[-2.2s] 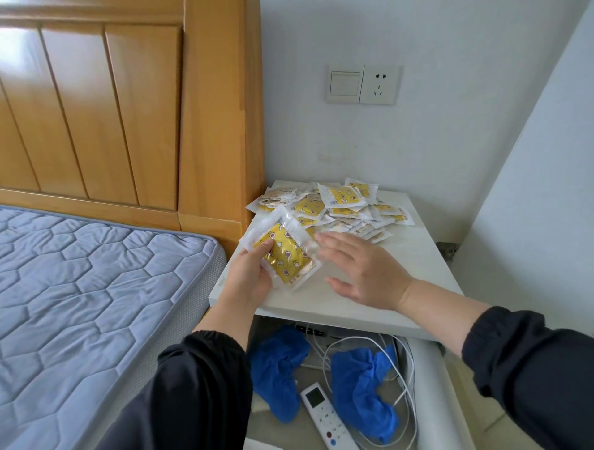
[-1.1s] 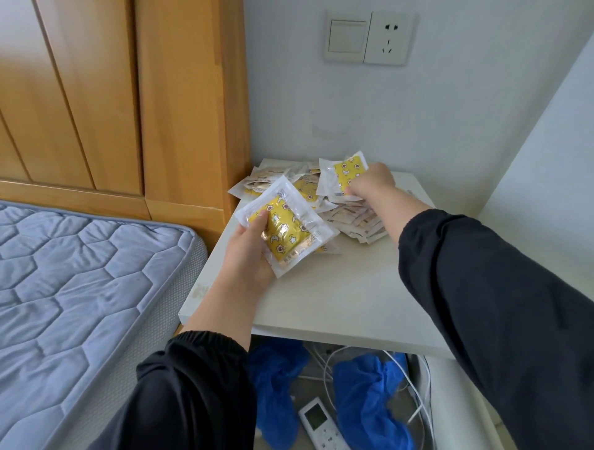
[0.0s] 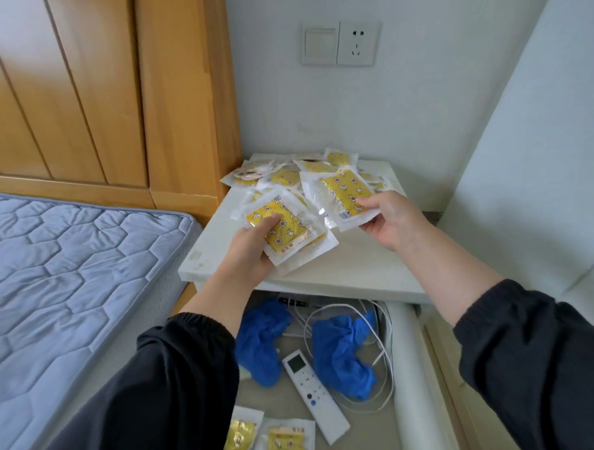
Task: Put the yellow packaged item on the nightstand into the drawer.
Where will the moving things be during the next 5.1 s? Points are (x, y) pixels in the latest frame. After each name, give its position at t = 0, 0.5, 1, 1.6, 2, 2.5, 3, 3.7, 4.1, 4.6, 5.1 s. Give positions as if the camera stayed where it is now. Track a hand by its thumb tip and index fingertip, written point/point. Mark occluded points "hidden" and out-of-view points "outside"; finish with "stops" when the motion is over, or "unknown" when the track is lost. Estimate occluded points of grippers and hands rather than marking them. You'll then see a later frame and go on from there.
stack of yellow packets: (283, 228) (311, 337) (266, 381) (249, 360) (250, 356) (252, 362) (280, 390) (314, 436) outside outside outside
stack of yellow packets: (343, 195) (388, 320) (362, 373) outside outside outside outside outside outside outside outside
left hand: (282, 217)/(282, 211) (308, 309)/(313, 302) (270, 362)/(272, 353) (258, 344)/(253, 332) (258, 343)/(252, 329) (260, 349)/(259, 336) (284, 377)/(292, 361) (310, 406)/(316, 391) (298, 439)/(299, 437) (298, 444)/(305, 414) outside/(309, 426)
right hand: (354, 205)/(354, 192) (379, 330)/(363, 309) (362, 379)/(354, 365) outside/(300, 448) outside (303, 401)/(323, 434) (300, 377)/(298, 374) (328, 405)/(326, 391) (364, 447)/(360, 423) outside/(363, 441) (345, 449)/(339, 423)

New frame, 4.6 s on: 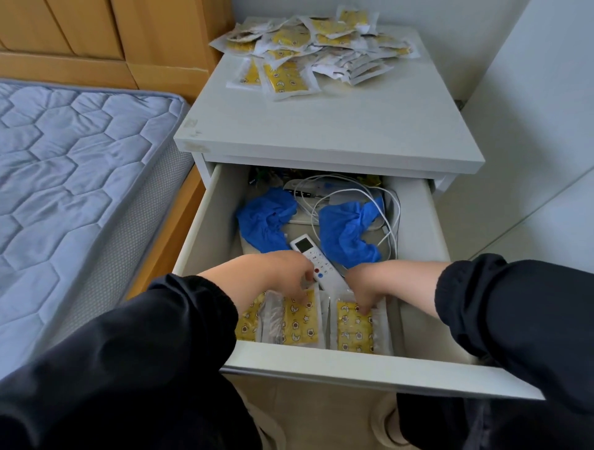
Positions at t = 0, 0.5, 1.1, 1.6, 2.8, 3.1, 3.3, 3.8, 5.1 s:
stack of yellow packets: (288, 78) (288, 78) (288, 78) (288, 78) (288, 78) (288, 78) (290, 77) (292, 79) (300, 80)
left hand: (307, 300)/(313, 280) (305, 318)/(317, 290) (313, 320)/(302, 300) (330, 248)/(326, 230) (277, 74)/(251, 42) (287, 81)/(267, 41) (290, 86)/(272, 46) (289, 87)/(274, 53) (288, 55)/(306, 61)
right hand: (358, 309)/(365, 300) (348, 305)/(343, 290) (360, 292)/(367, 295) (372, 220)/(353, 220) (326, 62)/(334, 33) (325, 29)/(337, 3) (329, 50)/(323, 18) (352, 36)/(348, 42) (328, 89)/(317, 87)

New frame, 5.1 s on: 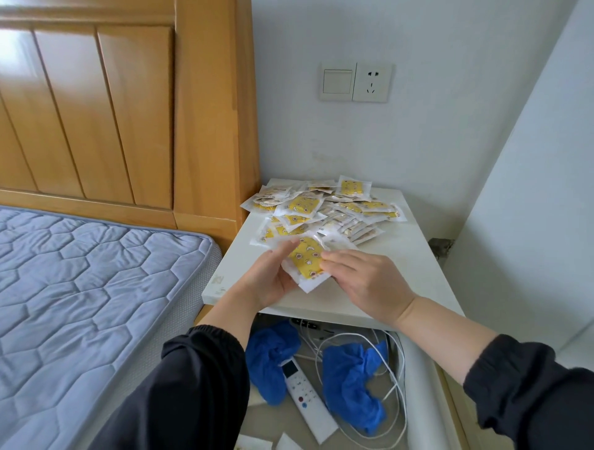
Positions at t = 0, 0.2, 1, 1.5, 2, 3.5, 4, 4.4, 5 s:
stack of yellow packets: (309, 258) (301, 256) (282, 237) (255, 229) (254, 230) (245, 229) stops
bunch of yellow packets with printed backs: hidden hidden hidden hidden hidden (299, 236) (313, 199) (292, 228) (289, 231)
left hand: (300, 239)/(314, 240) (302, 252)/(302, 240) (275, 232)/(285, 235) (249, 228)/(257, 225) (251, 228)/(258, 225) (239, 227)/(249, 225) stops
right hand: (331, 267)/(322, 262) (328, 270)/(320, 255) (332, 227)/(322, 224) (311, 226)/(309, 196) (304, 218)/(296, 209) (298, 251)/(295, 223) (313, 200)/(318, 205) (288, 219)/(283, 219) (280, 228)/(289, 228)

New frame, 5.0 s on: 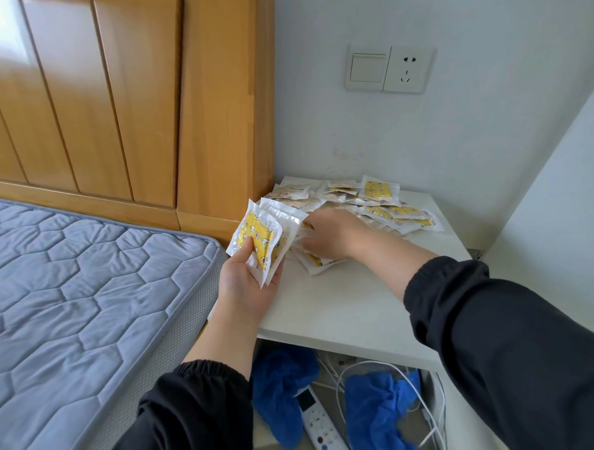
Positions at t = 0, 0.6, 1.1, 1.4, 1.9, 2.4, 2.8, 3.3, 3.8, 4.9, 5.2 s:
stack of yellow packets: (263, 238) (263, 237) (259, 237) (258, 238) (272, 239) (312, 267) (355, 380) (319, 436) (291, 430) (297, 415) (296, 417)
bunch of yellow packets with printed backs: (311, 239) (321, 241) (321, 240) (312, 237) (330, 233) (428, 242) (509, 366) outside outside outside outside
left hand: (257, 235)/(268, 232) (256, 235)/(268, 232) (252, 235)/(265, 231) (252, 236)/(264, 230) (267, 237)/(277, 232) (311, 262)/(309, 251) (357, 368)/(357, 342) (325, 425)/(327, 406) (303, 427)/(293, 393) (304, 411)/(292, 379) (304, 414)/(292, 381)
right hand: (301, 236)/(311, 236) (340, 238)/(319, 227) (309, 258)/(320, 241) (313, 251)/(326, 241) (344, 240)/(333, 224) (412, 254)/(414, 235) (460, 344)/(479, 326) (420, 427)/(417, 393) outside outside outside

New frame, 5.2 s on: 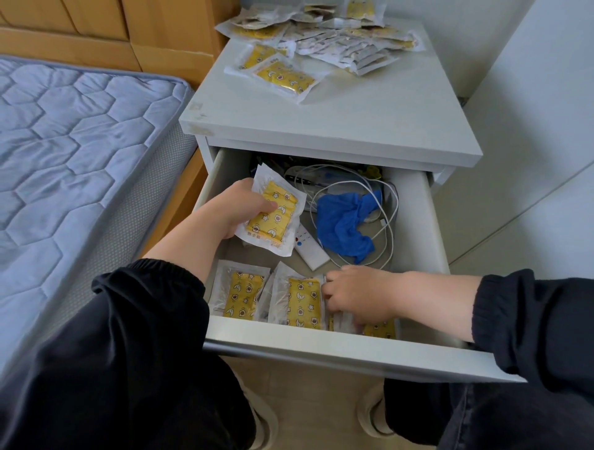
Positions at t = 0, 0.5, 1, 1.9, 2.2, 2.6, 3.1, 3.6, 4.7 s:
stack of yellow packets: (301, 302) (301, 302) (293, 309) (306, 316) (314, 319) (310, 305) stops
yellow packet with white edges: (240, 293) (240, 293) (240, 293) (240, 293) (240, 293) (240, 293) (240, 293) (236, 298) (273, 312)
stack of yellow packets: (273, 212) (272, 212) (268, 197) (266, 198) (266, 199) (264, 196) (265, 197) (261, 190) (264, 200)
bunch of yellow packets with printed backs: (371, 326) (377, 327) (360, 311) stops
left hand: (278, 205)/(269, 189) (277, 205)/(269, 191) (270, 190)/(264, 179) (268, 191)/(257, 179) (268, 192)/(256, 180) (266, 191)/(258, 180) (267, 191)/(256, 178) (263, 185)/(256, 175) (267, 192)/(258, 181)
right hand: (343, 324)/(325, 307) (348, 324)/(331, 313) (295, 296)/(257, 279) (297, 305)/(283, 306) (301, 314)/(299, 316) (282, 301)/(279, 303) (292, 315)/(287, 316) (262, 308)/(251, 298) (271, 318)/(247, 313)

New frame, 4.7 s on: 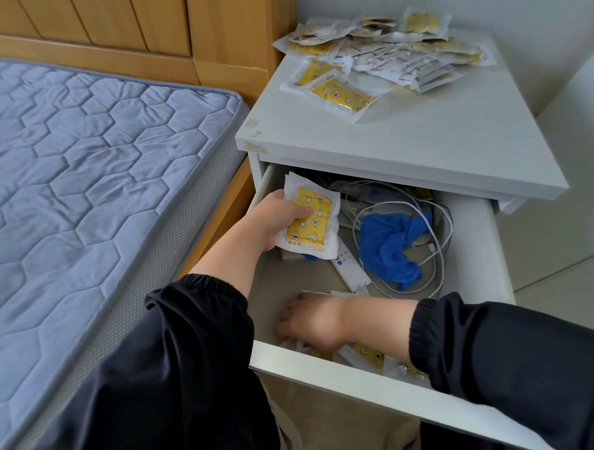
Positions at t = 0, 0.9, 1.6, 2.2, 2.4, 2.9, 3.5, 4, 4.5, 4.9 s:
stack of yellow packets: (309, 218) (331, 238) (334, 270) (284, 311) (279, 315) (275, 318) (278, 315) (278, 315) hidden hidden
left hand: (313, 211)/(303, 197) (332, 231)/(334, 224) (313, 241)/(313, 248) (280, 279)/(294, 258) (280, 286)/(286, 277) (290, 296)/(294, 278) (308, 275)/(312, 258) (383, 161)/(388, 161) (354, 102)/(328, 65) (342, 83)/(291, 57)
right hand: (306, 339)/(282, 330) (353, 233)/(349, 229) (338, 273)/(335, 263) (289, 304)/(294, 301) (301, 298)/(310, 302) (306, 307)/(309, 310) (348, 272)/(341, 275) (436, 170)/(419, 173) (434, 104)/(452, 71) (411, 74)/(430, 48)

